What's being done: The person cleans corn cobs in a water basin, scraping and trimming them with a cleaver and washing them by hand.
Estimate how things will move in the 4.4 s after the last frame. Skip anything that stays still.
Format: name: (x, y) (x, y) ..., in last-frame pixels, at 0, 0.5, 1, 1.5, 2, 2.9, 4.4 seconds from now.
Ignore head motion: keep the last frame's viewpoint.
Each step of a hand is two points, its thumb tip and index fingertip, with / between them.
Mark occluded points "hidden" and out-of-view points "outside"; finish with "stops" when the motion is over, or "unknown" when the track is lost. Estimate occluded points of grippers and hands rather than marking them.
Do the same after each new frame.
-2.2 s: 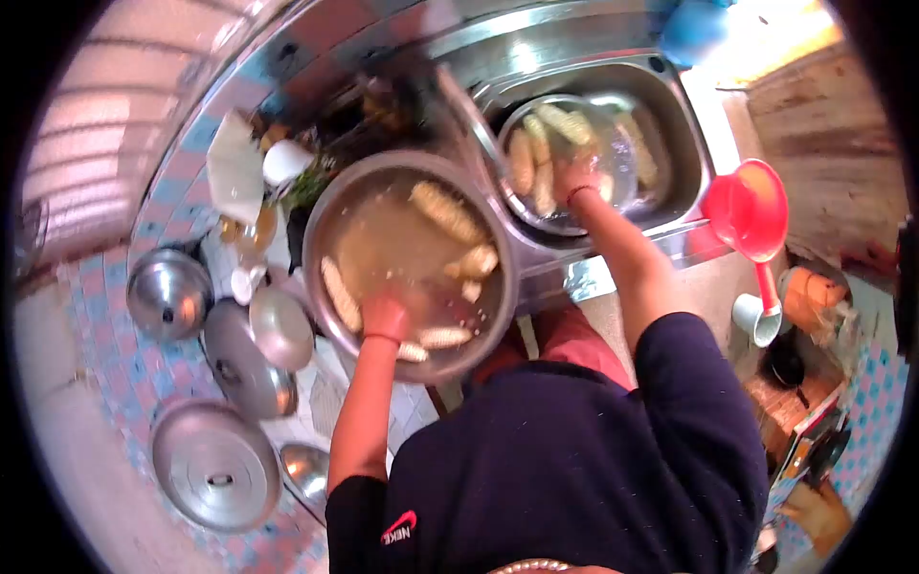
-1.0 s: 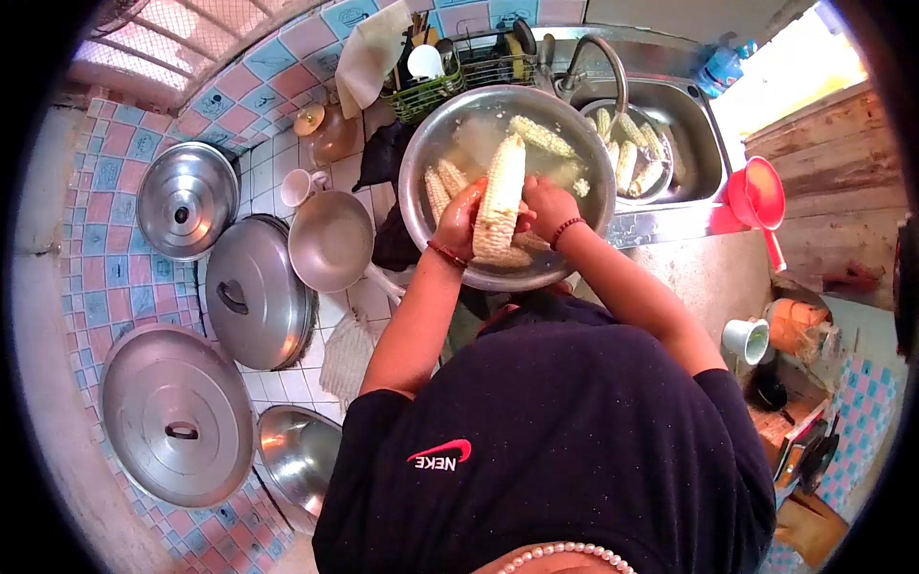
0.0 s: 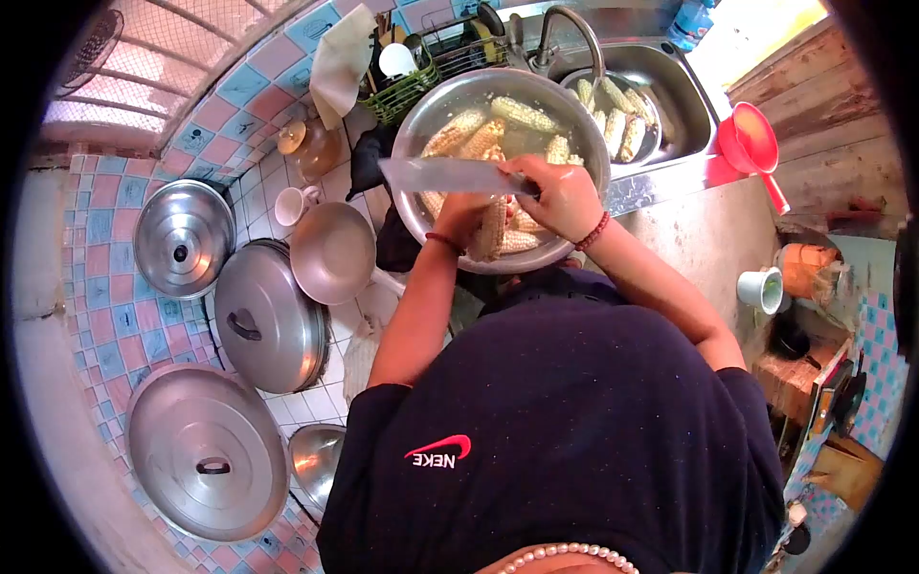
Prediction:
cleaver with a dark wooden handle: (452, 175) (508, 173) (537, 117) (541, 109) (543, 105) (590, 62) (676, 89)
large pale corn cob: (488, 212) (490, 216) (476, 169) (487, 155) (482, 146) (587, 138) hidden
left hand: (500, 182)/(505, 176) (509, 220)/(505, 198) (445, 131)/(484, 125) (457, 125)/(493, 119) (497, 147)/(483, 129) (603, 165)/(582, 122) (497, 155)/(475, 136)
right hand: (519, 191)/(510, 168) (539, 189)/(537, 177) (556, 177)/(555, 173) (553, 171)/(551, 162) (570, 165)/(574, 138) (592, 139)/(614, 86) (673, 137)/(684, 118)

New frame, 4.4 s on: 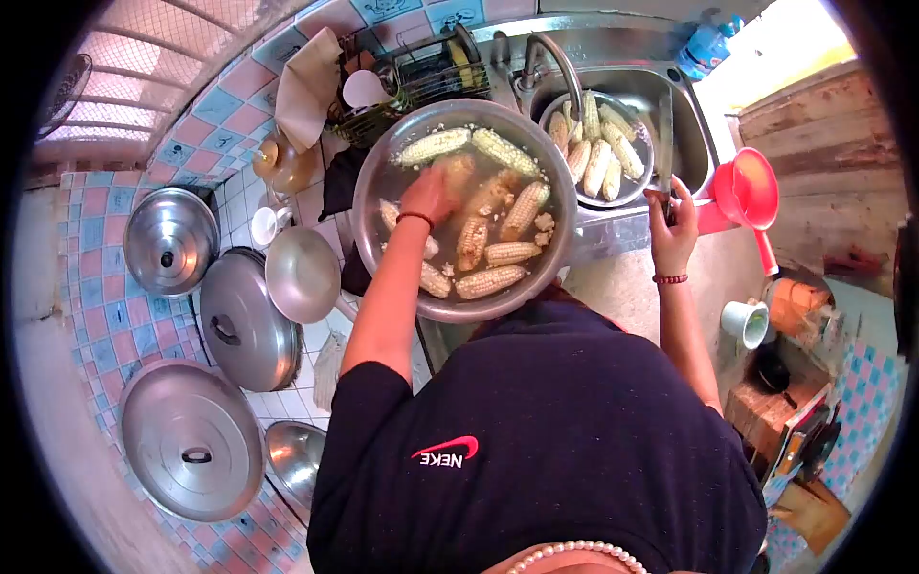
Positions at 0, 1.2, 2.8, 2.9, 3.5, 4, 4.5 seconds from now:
cleaver with a dark wooden handle: (665, 143) (404, 251) (473, 181) (508, 168) (547, 179) (597, 198) (414, 378)
corn cob with a browned end: (454, 178) (439, 238) (456, 228) (462, 227) (431, 199) (459, 209) (395, 423)
left hand: (463, 193)/(443, 170) (444, 263)/(439, 248) (467, 254)/(453, 219) (463, 253)/(447, 214) (453, 219)/(442, 197) (482, 217)/(446, 195) (412, 426)/(391, 428)
right hand: (652, 198)/(669, 177) (465, 263)/(459, 247) (506, 245)/(507, 240) (521, 244)/(520, 241) (561, 254)/(561, 240) (591, 256)/(590, 255) (463, 387)/(465, 380)

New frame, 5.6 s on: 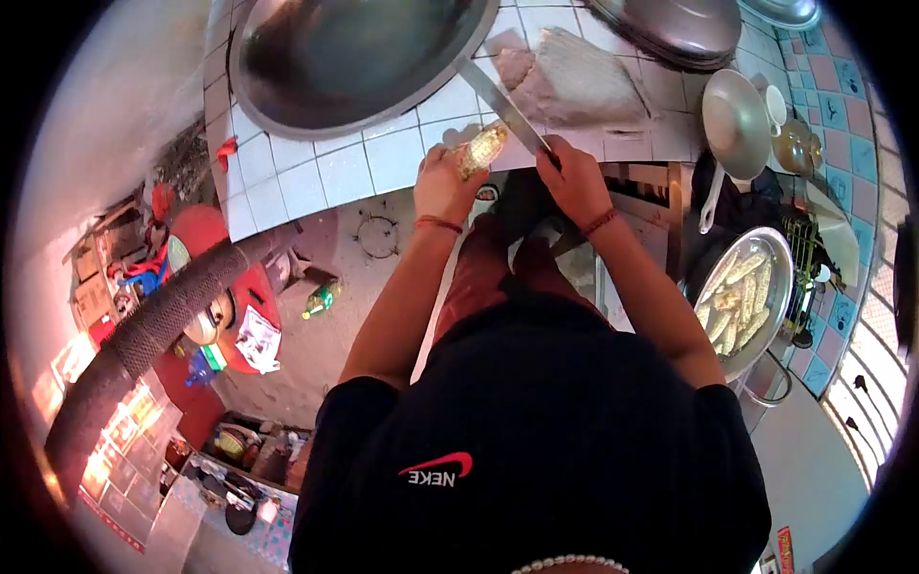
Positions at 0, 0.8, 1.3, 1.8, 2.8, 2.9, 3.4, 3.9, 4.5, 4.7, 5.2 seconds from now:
cleaver with a dark wooden handle: (505, 109) (476, 116) (482, 109) (491, 106) (754, 217) (775, 319) (758, 380) (766, 403) (785, 441) (775, 452) (774, 461)
corn cob with a browned end: (481, 149) (478, 154) (481, 150) (479, 154) (678, 195) (733, 267) (743, 289) (747, 279) stops
long corn cob with uneven kernels: (751, 331) (751, 331) (751, 331) (751, 331) (751, 331) (751, 331) (751, 331) (751, 331) (740, 378) (736, 395) (735, 398)
left hand: (484, 173)/(464, 147) (480, 174)/(466, 151) (485, 168)/(469, 138) (479, 176)/(463, 146) (692, 198)/(698, 172) (757, 273)/(760, 255) (731, 306)/(740, 281) (754, 348)/(755, 334) (776, 368)/(762, 372) (776, 376)/(768, 377) (762, 436)/(765, 426)
right hand: (541, 153)/(546, 150) (513, 156)/(518, 146) (518, 153)/(523, 142) (528, 144)/(533, 150) (713, 270)/(712, 265) (728, 346)/(739, 339) (718, 409)/(736, 399) (737, 415)/(757, 412) (774, 433)/(770, 438) (763, 445)/(761, 447) (763, 450)/(760, 455)

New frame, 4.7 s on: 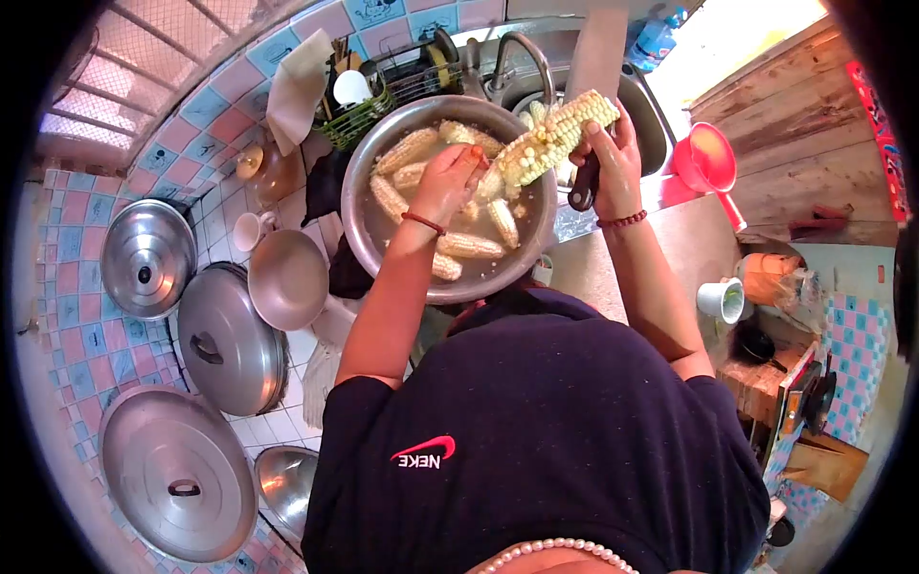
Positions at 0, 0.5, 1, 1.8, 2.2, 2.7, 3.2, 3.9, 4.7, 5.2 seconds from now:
cleaver with a dark wooden handle: (597, 69) (614, 59) (573, 57) (558, 62) (544, 58) (545, 66) (547, 71) (549, 78) (548, 91) (546, 98)
long corn cob with uneven kernels: (554, 138) (561, 137) (535, 143) (527, 142) (508, 136) (515, 137) (515, 138) (514, 140) (511, 142) (510, 149)
left hand: (477, 149)/(487, 160) (570, 139)/(559, 126) (508, 147)/(520, 134) (489, 152)/(486, 138) (491, 154)/(460, 120) (482, 153)/(463, 117) (487, 162)/(464, 121) (481, 162)/(464, 123) (498, 168)/(462, 127) (486, 173)/(455, 133)
right hand: (587, 125)/(602, 97) (596, 121)/(616, 87) (557, 132)/(581, 87) (548, 132)/(567, 90) (543, 147)/(561, 88) (547, 149)/(562, 93) (550, 151)/(561, 100) (546, 152)/(561, 102) (545, 151)/(551, 114) (541, 160)/(551, 121)

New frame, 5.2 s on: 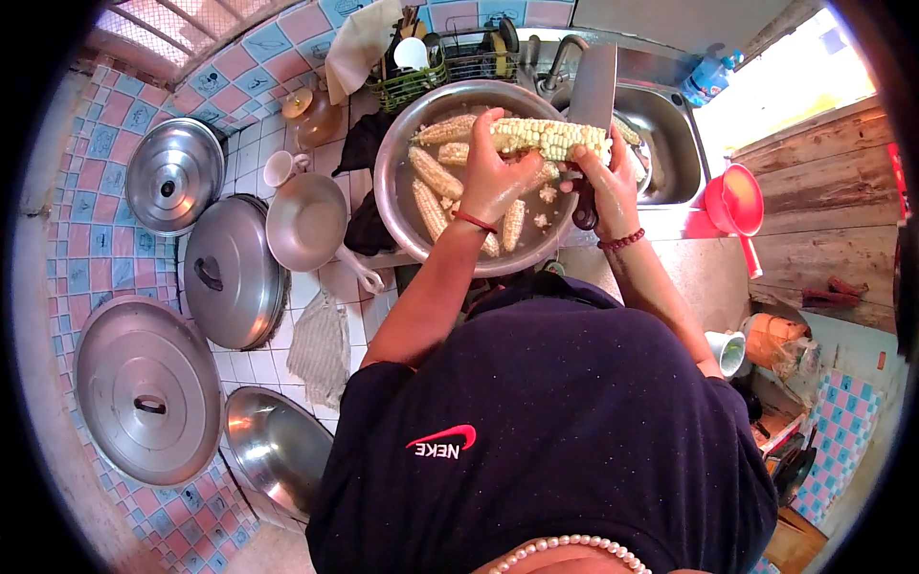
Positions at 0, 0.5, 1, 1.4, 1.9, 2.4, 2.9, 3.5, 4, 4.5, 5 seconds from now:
cleaver with a dark wooden handle: (593, 95) (597, 89) (604, 75) (582, 76) (604, 82) (736, 130) (671, 132) (650, 128) (598, 99) (571, 43) (609, 66)
long corn cob with uneven kernels: (550, 139) (552, 147) (552, 151) (543, 149) (551, 139) (671, 135) (628, 143) stops
tapered greenish corn cob: (445, 131) (445, 131) (445, 131) (445, 131) (445, 131) (445, 131) (445, 131) (477, 123) (472, 109) (530, 130) (550, 133)
left hand: (523, 154)/(501, 110) (515, 159)/(508, 119) (523, 156)/(537, 146) (529, 159)/(518, 122) (547, 162)/(516, 93) (537, 105)/(545, 95) (506, 202)/(497, 182) (469, 133)/(467, 121) (464, 111)/(477, 99) (512, 104)/(542, 131) (535, 143)/(536, 134)
right hand: (577, 149)/(593, 118) (577, 161)/(602, 117) (572, 186)/(612, 115) (566, 199)/(600, 117) (577, 195)/(616, 124) (692, 164)/(727, 146) (644, 164)/(669, 149) (641, 189)/(655, 162) (600, 172)/(608, 142) (561, 114)/(576, 77) (571, 124)/(600, 102)

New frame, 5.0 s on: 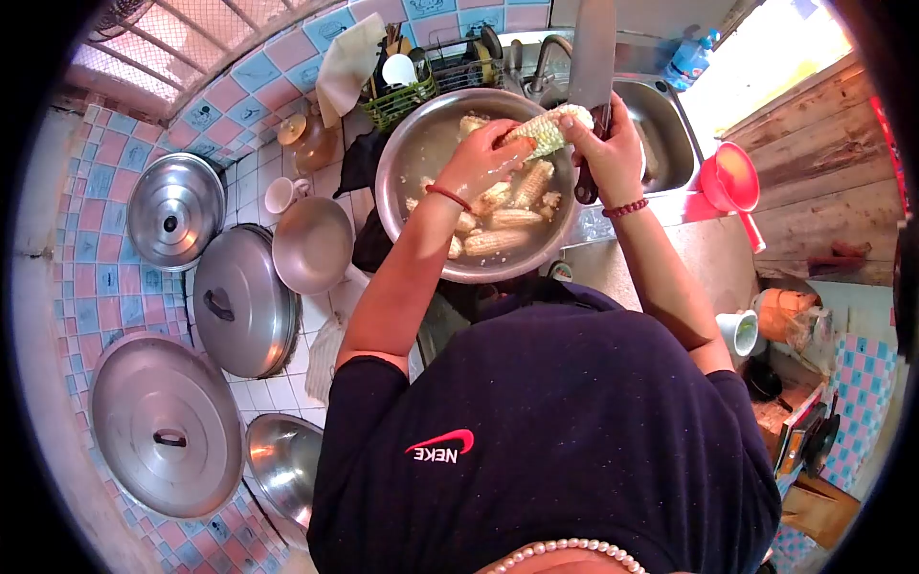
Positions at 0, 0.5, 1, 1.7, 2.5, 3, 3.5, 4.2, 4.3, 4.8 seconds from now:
cleaver with a dark wooden handle: (592, 60) (622, 73) (620, 66) (556, 63) (528, 60) (532, 58) (471, 148) (581, 100) (616, 97) (666, 192)
tapered greenish corn cob: (543, 132) (537, 114) (493, 116) (498, 120) (491, 135) (489, 142) (483, 175) (512, 169) (520, 166) (522, 175)
left hand: (530, 143)/(530, 135) (495, 134)/(491, 100) (488, 124)/(487, 98) (505, 131)/(501, 103) (486, 136)/(487, 118) (501, 157)/(484, 134) (500, 190)/(484, 170) (494, 146)/(524, 149) (500, 146)/(530, 148) (516, 147)/(531, 151)
right hand: (563, 120)/(587, 96) (588, 107)/(598, 102) (588, 124)/(580, 133) (549, 125)/(542, 128) (543, 130)/(535, 122) (551, 123)/(550, 111) (533, 176)/(527, 157) (585, 158)/(593, 132) (616, 152)/(630, 125) (668, 233)/(676, 210)

